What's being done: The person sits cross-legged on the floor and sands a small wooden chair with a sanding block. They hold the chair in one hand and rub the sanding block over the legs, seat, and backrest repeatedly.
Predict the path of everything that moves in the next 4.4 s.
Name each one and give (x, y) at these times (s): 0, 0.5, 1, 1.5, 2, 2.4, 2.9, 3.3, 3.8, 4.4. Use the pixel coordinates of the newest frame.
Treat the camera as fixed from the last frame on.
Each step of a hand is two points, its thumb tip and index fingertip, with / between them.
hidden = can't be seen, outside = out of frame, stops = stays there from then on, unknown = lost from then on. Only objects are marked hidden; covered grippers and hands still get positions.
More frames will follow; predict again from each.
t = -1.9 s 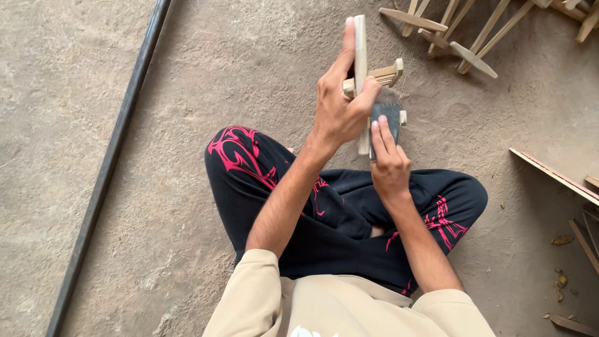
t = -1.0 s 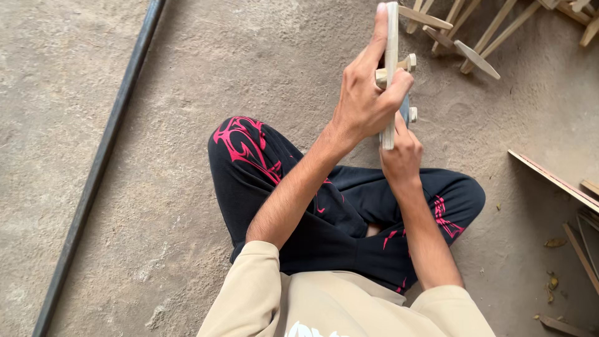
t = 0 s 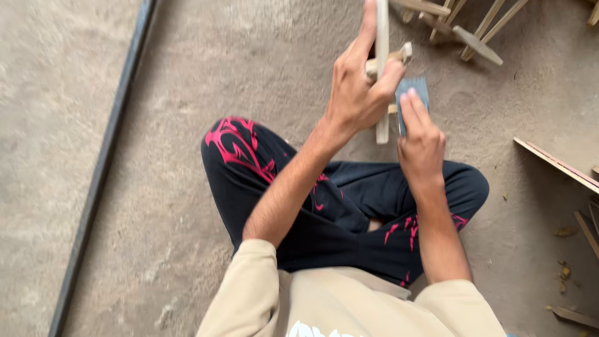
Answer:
small wooden chair-like frame with slatted sides: (386, 73) (384, 77) (388, 85) (396, 89) (394, 82) (405, 83) (403, 83) (379, 86) (374, 92) (368, 97)
dark grey sanding block: (413, 98) (414, 101) (411, 111) (413, 111) (415, 99) (412, 97) (396, 114) (406, 134) (385, 123) (354, 132)
left hand: (393, 65)/outside (387, 68)/outside (387, 69)/outside (388, 69)/(375, 0) (382, 72)/(362, 2) (392, 62)/outside (385, 66)/outside (341, 73)/(324, 6) (312, 92)/(317, 29) (300, 95)/(313, 36)
right hand: (409, 137)/(402, 102) (417, 128)/(407, 97) (409, 137)/(402, 106) (410, 134)/(405, 102) (408, 134)/(404, 102) (410, 135)/(408, 101) (388, 138)/(390, 116) (406, 148)/(415, 128) (383, 134)/(380, 119) (370, 147)/(369, 129)

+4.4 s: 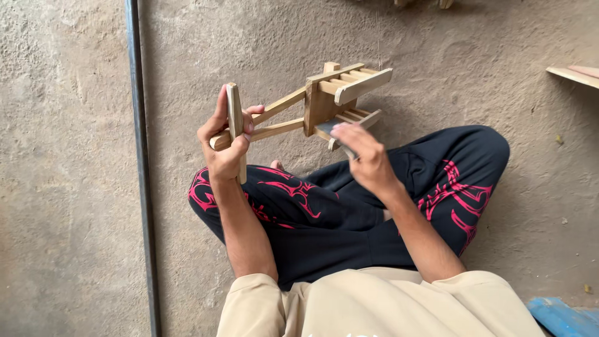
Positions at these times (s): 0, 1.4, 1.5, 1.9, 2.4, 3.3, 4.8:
small wooden chair-like frame with slatted sides: (313, 107) (299, 101) (299, 99) (293, 100) stops
dark grey sanding block: (335, 133) (378, 90) (380, 85) (382, 60) (381, 53) (379, 38) (378, 53)
left hand: (246, 134)/(229, 84) (226, 123)/(194, 89) (222, 123)/(192, 94) (213, 128)/(189, 108) (207, 127)/(191, 113) (211, 127)/(206, 122) (216, 127)/(193, 110)
right hand: (361, 140)/(347, 125) (370, 118)/(371, 88) (366, 120)/(373, 88) (373, 94)/(377, 56) (377, 83)/(373, 45) (378, 66)/(369, 31) (386, 71)/(379, 47)

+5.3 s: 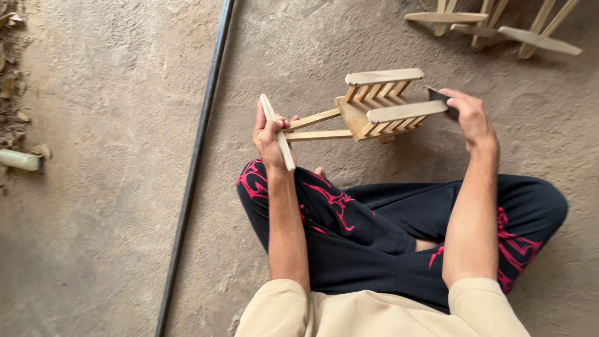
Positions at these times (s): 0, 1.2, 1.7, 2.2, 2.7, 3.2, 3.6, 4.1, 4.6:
dark grey sanding block: (443, 102) (429, 121) (452, 91) (389, 87) (398, 83) (428, 81) (387, 84) (387, 89) (394, 79)
left hand: (280, 123)/(262, 97) (289, 124)/(271, 89) (284, 118)/(276, 93) stops
right hand: (451, 99)/(440, 91) (420, 109)/(422, 112) (482, 79)/(455, 84) (391, 101)/(389, 96) (403, 107)/(395, 88) (438, 99)/(435, 80) (420, 94)/(402, 82) (400, 87)/(378, 83) (396, 88)/(375, 76)

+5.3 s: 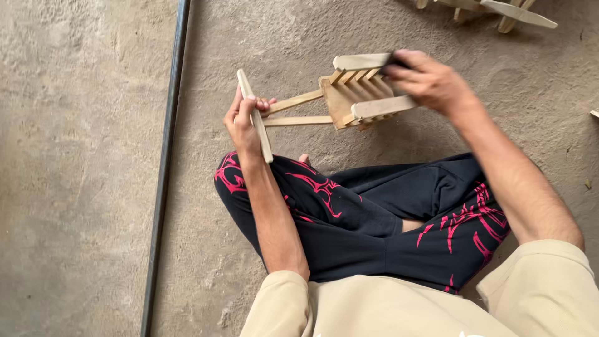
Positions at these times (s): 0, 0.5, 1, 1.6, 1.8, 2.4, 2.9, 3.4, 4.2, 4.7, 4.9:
small wooden chair-like frame with slatted sides: (333, 102) (333, 103) (341, 96) (358, 93) (361, 96) (367, 101) (367, 103) (367, 105) (364, 95) (364, 87) (367, 92)
dark grey sanding block: (393, 64) (441, 57) (401, 88) (381, 87) (318, 128) (322, 134) (358, 116) (358, 123) (360, 112) (360, 100) (326, 127)
left hand: (251, 95)/(249, 77) (248, 97)/(237, 73) (250, 108)/(227, 91) (308, 138)/(301, 130) (316, 150)/(303, 138) (329, 161)/(312, 142) (336, 170)/(320, 147) (332, 164)/(316, 143) (320, 146)/(303, 133) (309, 132)/(299, 127) (306, 130)/(298, 125)
right hand: (409, 81)/(394, 81) (455, 64)/(431, 62) (392, 114)/(395, 97) (372, 125)/(366, 102) (334, 159)/(320, 147) (346, 152)/(333, 140) (368, 153)/(351, 128) (362, 153)/(348, 135) (351, 143)/(345, 122) (348, 136)/(346, 112) (330, 148)/(321, 133)

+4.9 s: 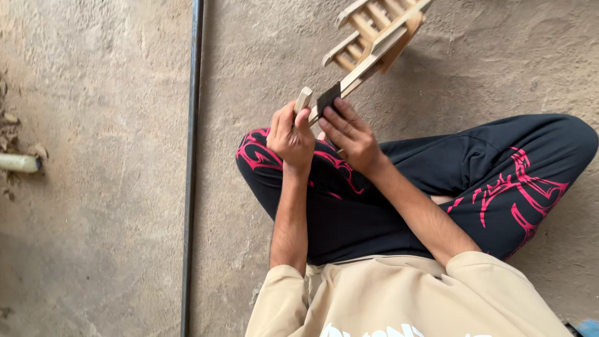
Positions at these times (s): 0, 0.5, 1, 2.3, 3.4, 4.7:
small wooden chair-like frame with slatted sides: (367, 58) (385, 69) (385, 79) (386, 95) (387, 98) (379, 95)
dark grey sanding block: (328, 101) (363, 78) (363, 98) (341, 119) (338, 130) (401, 120)
left hand: (304, 106)/(297, 101) (331, 125)/(316, 115) (329, 141)/(320, 120) (331, 164)/(331, 139) (321, 152)/(325, 135) (313, 149)/(319, 133)
right hand: (335, 123)/(324, 108) (372, 121)/(354, 94) (378, 143)/(352, 116) (376, 152)/(349, 133) (367, 165)/(348, 143) (400, 142)/(399, 126)

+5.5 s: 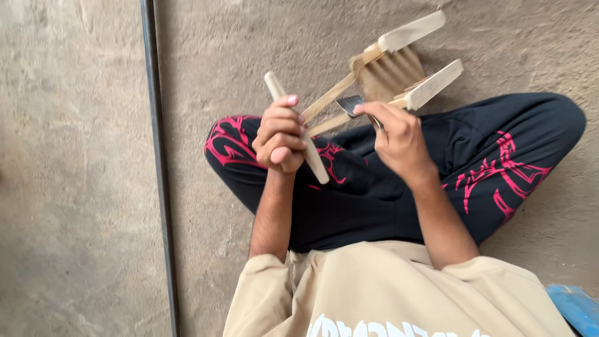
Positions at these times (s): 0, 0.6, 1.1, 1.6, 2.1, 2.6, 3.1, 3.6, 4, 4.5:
dark grey sanding block: (354, 107) (352, 104) (331, 113) (349, 102) (349, 110) (333, 125) (359, 107) (342, 114) (334, 116) (333, 106)
right hand: (379, 122)/(361, 107) (368, 130)/(345, 109) (360, 143)/(338, 116) (359, 136)/(337, 112) (361, 146)/(344, 118) (361, 155)/(345, 131) (357, 142)/(344, 121) (350, 159)/(337, 131) (350, 156)/(336, 133) (354, 145)/(334, 120)

